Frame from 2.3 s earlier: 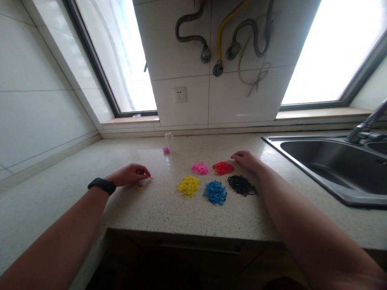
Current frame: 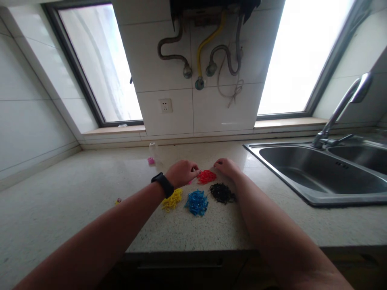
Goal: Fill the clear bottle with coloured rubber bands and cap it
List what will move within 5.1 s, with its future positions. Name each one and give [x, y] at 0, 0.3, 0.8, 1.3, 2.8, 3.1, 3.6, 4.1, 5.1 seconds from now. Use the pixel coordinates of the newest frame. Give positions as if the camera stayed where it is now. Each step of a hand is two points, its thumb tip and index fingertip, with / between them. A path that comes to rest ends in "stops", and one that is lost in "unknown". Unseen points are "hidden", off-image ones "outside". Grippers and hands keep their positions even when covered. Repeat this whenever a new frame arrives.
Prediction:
yellow rubber band: [118, 204] [118, 204] [118, 204] [118, 204] [118, 204] [118, 204] [118, 204] [118, 202] [200, 161]
left hand: [202, 172]/[198, 174] [201, 175]/[197, 176] [181, 170]/[179, 172] unknown
right hand: [215, 165]/[215, 166] [215, 164]/[215, 165] [216, 164]/[216, 165] [216, 164]/[216, 165] [137, 190]/[137, 189] [117, 201]/[115, 200] [118, 199]/[120, 201] [120, 201]/[121, 202] [199, 162]/[202, 162]

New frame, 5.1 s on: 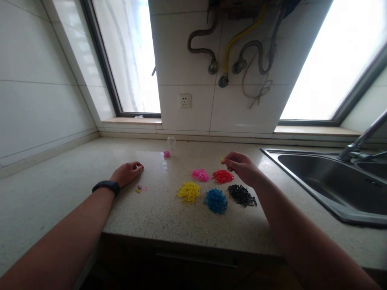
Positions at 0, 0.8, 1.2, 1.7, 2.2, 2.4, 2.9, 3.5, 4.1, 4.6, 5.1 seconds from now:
yellow rubber band: [224, 160] [225, 164] [223, 166] [211, 176] [190, 190] hidden hidden hidden hidden hidden hidden
black rubber band: [140, 187] [140, 187] [140, 187] [140, 187] [140, 187] [140, 187] [140, 187] [140, 187] [139, 186] [142, 183] [164, 180]
right hand: [224, 161]/[225, 161] [227, 163]/[227, 162] [225, 166]/[224, 165] [212, 177]/[211, 176] [199, 196]/[189, 191] [197, 203]/[184, 200] [203, 187]/[197, 187] [227, 171]/[222, 171] [230, 168]/[227, 169] [235, 166]/[232, 167] [250, 166]/[247, 165]

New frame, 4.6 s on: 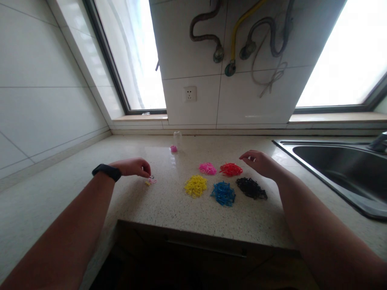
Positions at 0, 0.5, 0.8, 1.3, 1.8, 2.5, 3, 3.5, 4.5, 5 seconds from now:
black rubber band: [151, 176] [171, 174] [194, 171] [215, 175] [221, 177] [225, 184] [232, 187] [241, 177] hidden hidden
left hand: [151, 177]/[149, 176] [170, 174]/[169, 174] [196, 175]/[193, 173] [216, 181]/[215, 186] [221, 182]/[217, 189] [222, 184]/[219, 189] [230, 188]/[228, 190] [244, 179]/[237, 182] [183, 163]/[183, 164] [154, 164]/[154, 166]
right hand: [244, 159]/[240, 160] [260, 159]/[257, 158] [259, 160]/[255, 159] [257, 161]/[253, 161] stops

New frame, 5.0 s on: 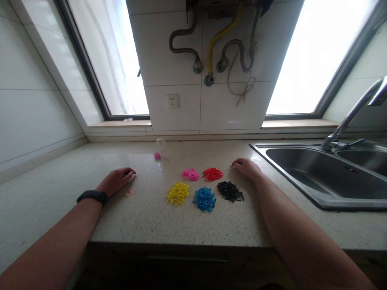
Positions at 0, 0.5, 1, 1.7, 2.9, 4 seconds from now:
pink rubber band: [134, 192] [134, 192] [134, 192] [134, 192] [185, 170] [211, 162]
right hand: [234, 165]/[233, 165] [234, 165]/[232, 166] [231, 153]/[228, 151] [140, 189]/[140, 186] [184, 168]/[185, 169] [213, 159]/[214, 158]

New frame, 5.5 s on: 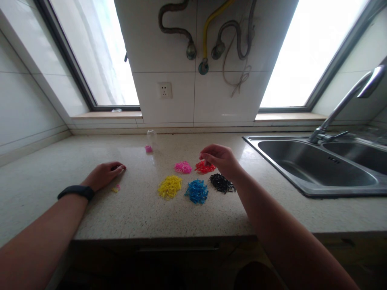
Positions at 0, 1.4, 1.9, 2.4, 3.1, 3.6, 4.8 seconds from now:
yellow rubber band: [115, 190] [115, 190] [115, 190] [115, 190] [118, 191] [146, 175] [181, 183]
left hand: [124, 169]/[124, 169] [124, 168]/[125, 169] [123, 168]/[124, 169] [111, 187]/[112, 187] [115, 191]/[114, 190] [143, 182]/[144, 181] [178, 180]/[174, 181]
right hand: [202, 155]/[202, 154] [207, 161]/[201, 154] [221, 157]/[217, 156] stops

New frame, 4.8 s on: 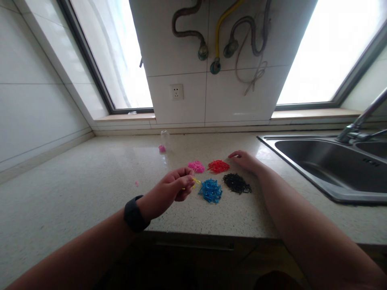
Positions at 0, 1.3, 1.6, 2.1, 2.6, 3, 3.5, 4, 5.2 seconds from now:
yellow rubber band: [197, 181] [180, 172] [178, 179] hidden hidden hidden hidden hidden hidden
pink rubber band: [137, 184] [137, 184] [137, 184] [137, 184] [137, 184] [137, 184] [137, 184] [137, 184] [168, 177]
left hand: [194, 179]/[190, 180] [182, 171]/[180, 173] [178, 179]/[177, 180] [176, 179]/[175, 180] [167, 169]/[165, 170] [139, 163]/[139, 165] stops
right hand: [232, 158]/[229, 158] [231, 158]/[229, 158] [231, 158]/[228, 158] [232, 159]/[228, 159] [231, 158]/[229, 159] [232, 159]/[228, 158] [228, 152]/[225, 152] [153, 179]/[152, 177] [172, 178]/[171, 178]

